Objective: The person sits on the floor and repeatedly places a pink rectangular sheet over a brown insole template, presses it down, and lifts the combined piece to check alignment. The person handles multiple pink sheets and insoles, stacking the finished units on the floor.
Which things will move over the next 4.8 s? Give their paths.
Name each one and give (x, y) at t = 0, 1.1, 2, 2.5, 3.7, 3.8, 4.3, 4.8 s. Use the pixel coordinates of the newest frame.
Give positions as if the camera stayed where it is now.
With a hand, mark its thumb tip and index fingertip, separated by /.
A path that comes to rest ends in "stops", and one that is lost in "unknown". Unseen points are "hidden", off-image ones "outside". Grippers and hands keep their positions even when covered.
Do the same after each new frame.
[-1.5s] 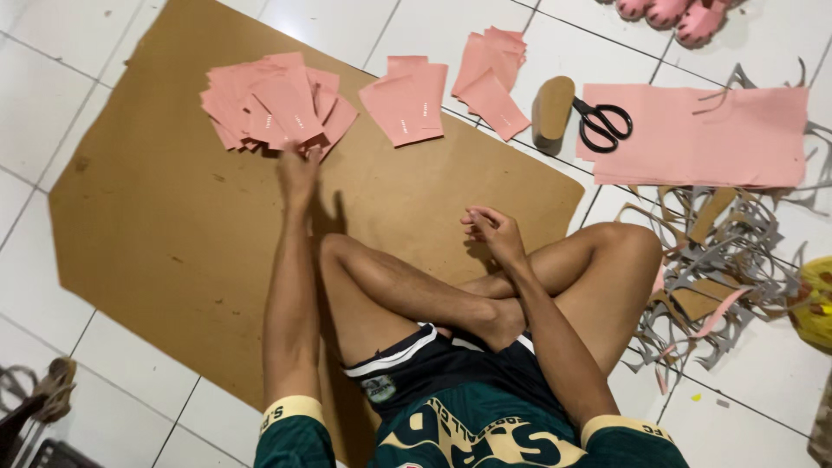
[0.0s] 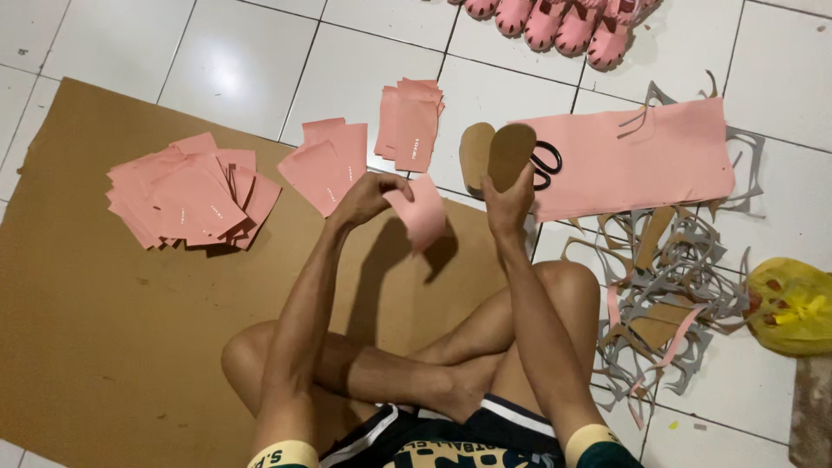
pink tapered sheet: (420, 212) (409, 260) (407, 262) (412, 251) (408, 253) (410, 259) (417, 261) (417, 261)
brown and grey insole: (510, 157) (430, 262) (424, 258) (425, 259) (446, 267) (454, 265) (470, 331) (476, 339)
left hand: (392, 206)/(408, 201) (396, 288)/(402, 263) (404, 330)/(399, 323) (410, 312)/(396, 284) (394, 281)/(381, 268) (390, 279)/(370, 262) (459, 352)/(455, 319) (460, 357)/(460, 325)
right hand: (484, 174)/(517, 156) (435, 264)/(440, 253) (428, 264)/(433, 243) (425, 268)/(434, 248) (444, 257)/(438, 252) (449, 263)/(447, 255) (487, 306)/(488, 280) (490, 332)/(481, 326)

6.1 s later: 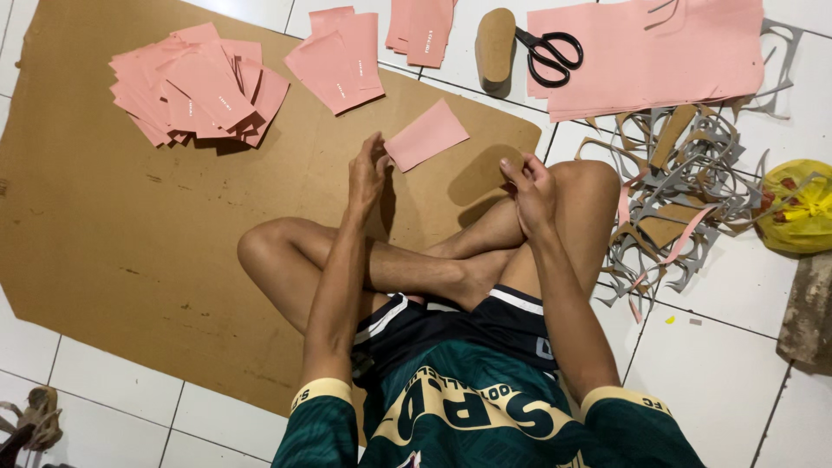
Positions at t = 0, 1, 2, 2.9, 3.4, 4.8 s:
pink tapered sheet: (426, 135) (416, 133) (417, 132) (416, 132) (419, 131) (469, 127)
brown and grey insole: (485, 174) (424, 134) (423, 135) (421, 135) (424, 135) (465, 128)
left hand: (384, 155)/(379, 133) (386, 179)/(393, 158) (387, 176)/(392, 159) (388, 177)/(394, 153) (388, 179)/(396, 155) (408, 189)/(410, 185)
right hand: (506, 162)/(508, 156) (439, 125)/(447, 113) (438, 126)/(446, 115) (445, 121)/(447, 110) (450, 119)/(457, 110) (468, 133)/(473, 145)

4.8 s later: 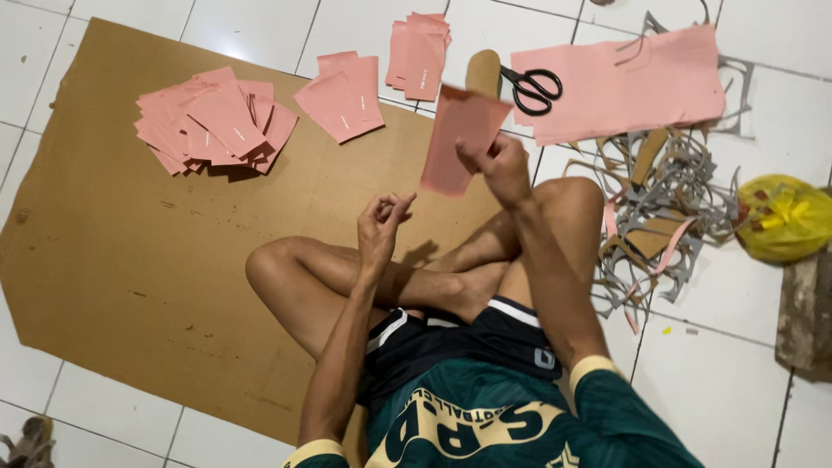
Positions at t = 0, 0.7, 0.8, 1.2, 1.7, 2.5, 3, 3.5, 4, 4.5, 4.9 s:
pink tapered sheet: (460, 139) (468, 140) (465, 138) (461, 140) (461, 142) (439, 127) (454, 99) (458, 100) (457, 99) stops
brown and grey insole: (458, 142) (466, 145) (464, 142) (459, 143) (459, 144) (436, 120) (451, 104) stops
left hand: (407, 201)/(409, 198) (443, 199)/(447, 199) (439, 198)/(445, 197) (440, 202)/(444, 201) (440, 202)/(438, 196) (423, 184)/(425, 178) (432, 172)/(432, 159) (434, 175)/(437, 165) (434, 176)/(437, 166) (431, 180)/(430, 162) (427, 183)/(433, 169)
right hand: (460, 145)/(465, 157) (471, 142)/(467, 135) (467, 142)/(467, 143) (462, 145)/(467, 158) (462, 147)/(467, 160) (480, 94)/(483, 81) (494, 45)/(493, 34) (498, 48)/(500, 37) (496, 48)/(504, 34) (493, 46)/(512, 33) (491, 41)/(509, 27)

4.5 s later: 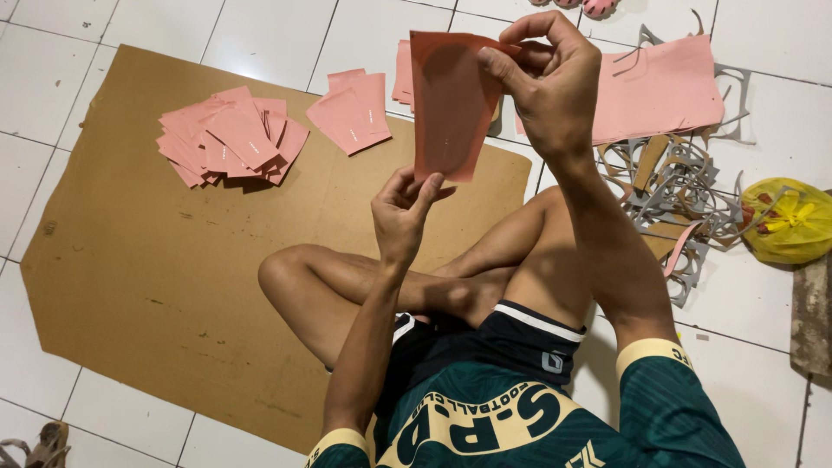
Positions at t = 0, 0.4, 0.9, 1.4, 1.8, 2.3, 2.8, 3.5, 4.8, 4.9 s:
pink tapered sheet: (455, 105) (452, 100) (446, 110) (433, 174) (432, 169) (429, 157) (430, 158) (428, 156) (419, 174) (419, 175)
left hand: (434, 179)/(433, 163) (430, 182)/(436, 170) (429, 187)/(436, 183) (437, 244)/(422, 219) (442, 240)/(433, 205) (441, 240)/(425, 194) (443, 221)/(431, 188) (449, 225)/(431, 190) (426, 245)/(422, 208) (432, 234)/(421, 200)
right hand: (487, 52)/(505, 40) (485, 47)/(502, 35) (474, 64)/(492, 48) (425, 197)/(440, 167) (405, 213)/(419, 179) (399, 165)/(412, 132) (415, 175)/(427, 149) (407, 179)/(422, 147) (398, 212)/(404, 181) (398, 200)/(405, 170)

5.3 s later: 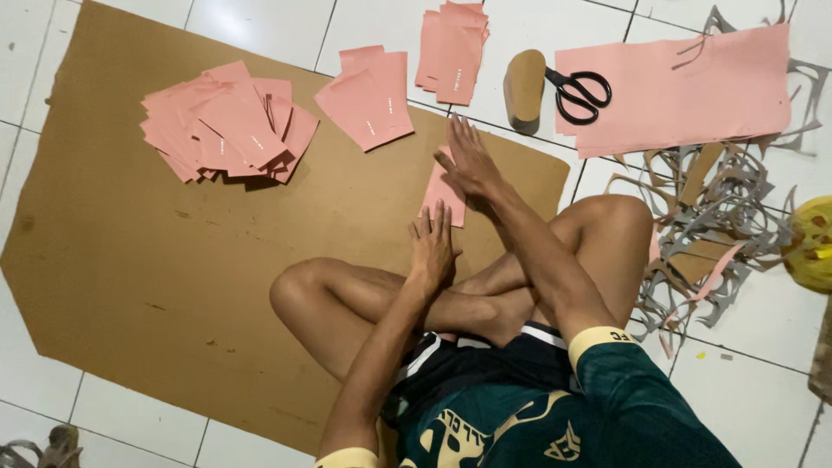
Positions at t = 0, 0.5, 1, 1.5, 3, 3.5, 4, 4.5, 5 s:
pink tapered sheet: (446, 189) (448, 189) (448, 188) (448, 188) (462, 200) (453, 182) (481, 199) (486, 195) (492, 199)
brown and grey insole: hidden hidden hidden hidden hidden (455, 189) (481, 203) (485, 199) (490, 203)
left hand: (461, 253)/(446, 207) (461, 254)/(445, 210) (461, 254)/(447, 209) (461, 252)/(445, 209) (456, 231)/(429, 200) (444, 219)/(448, 212) (458, 240)/(468, 233) (456, 252)/(463, 233) (458, 254)/(465, 242)
right hand: (431, 161)/(450, 120) (431, 193)/(444, 151) (443, 185)/(459, 145) (448, 187)/(472, 142) (481, 172)/(482, 170) (497, 222)/(487, 213) (507, 232)/(498, 226) (517, 237)/(503, 225) (518, 240)/(508, 232)

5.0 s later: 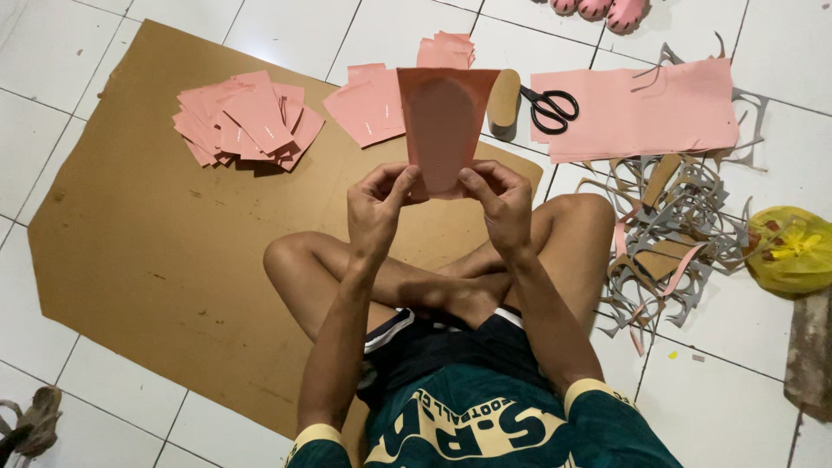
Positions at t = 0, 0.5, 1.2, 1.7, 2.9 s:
pink tapered sheet: (443, 133) (441, 130) (442, 141) (459, 124) (443, 204)
brown and grey insole: (442, 137) (440, 135) (441, 147) (456, 128) (441, 208)
left hand: (412, 171)/(421, 169) (409, 169)/(417, 172) (409, 178)/(422, 177) (433, 195)/(446, 192) (437, 201)/(437, 194)

